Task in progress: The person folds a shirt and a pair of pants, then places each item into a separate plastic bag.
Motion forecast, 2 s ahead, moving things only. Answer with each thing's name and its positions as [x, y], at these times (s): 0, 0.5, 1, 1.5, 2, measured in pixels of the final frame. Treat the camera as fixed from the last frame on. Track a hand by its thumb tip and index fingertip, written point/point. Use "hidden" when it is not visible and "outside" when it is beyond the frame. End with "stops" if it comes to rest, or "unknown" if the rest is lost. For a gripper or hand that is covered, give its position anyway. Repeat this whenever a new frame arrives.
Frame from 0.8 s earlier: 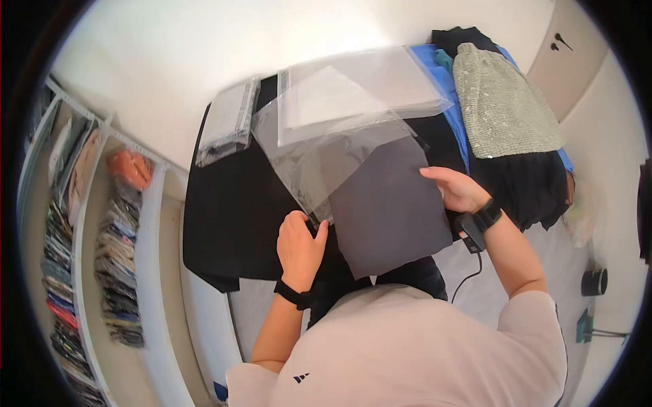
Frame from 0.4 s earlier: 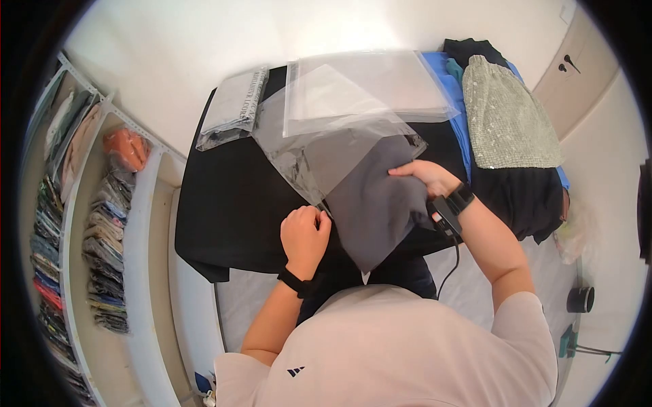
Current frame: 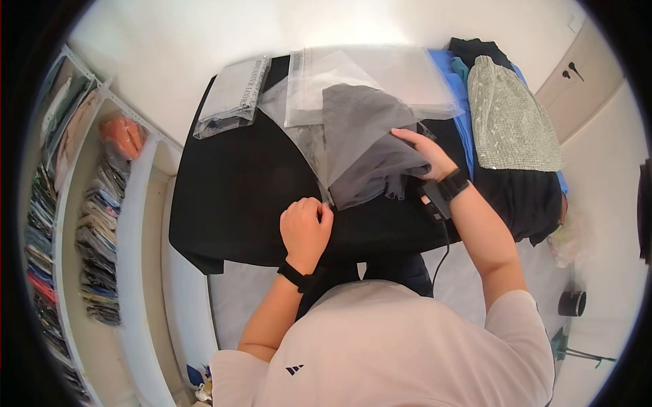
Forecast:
folded dark gray garment: [369, 146] [345, 144] [368, 146] [361, 166] [355, 160]
clear plastic bag: [334, 124] [326, 131] [372, 154] [360, 159] [352, 153]
left hand: [324, 206]/[317, 216] [329, 216]/[322, 223] [335, 223]/[329, 229] [328, 238]/[322, 245] [322, 250]/[316, 256]
right hand: [397, 130]/[384, 136] [361, 152]/[352, 151] [366, 159]/[361, 150] [339, 176]/[334, 173] [340, 157]/[324, 157]

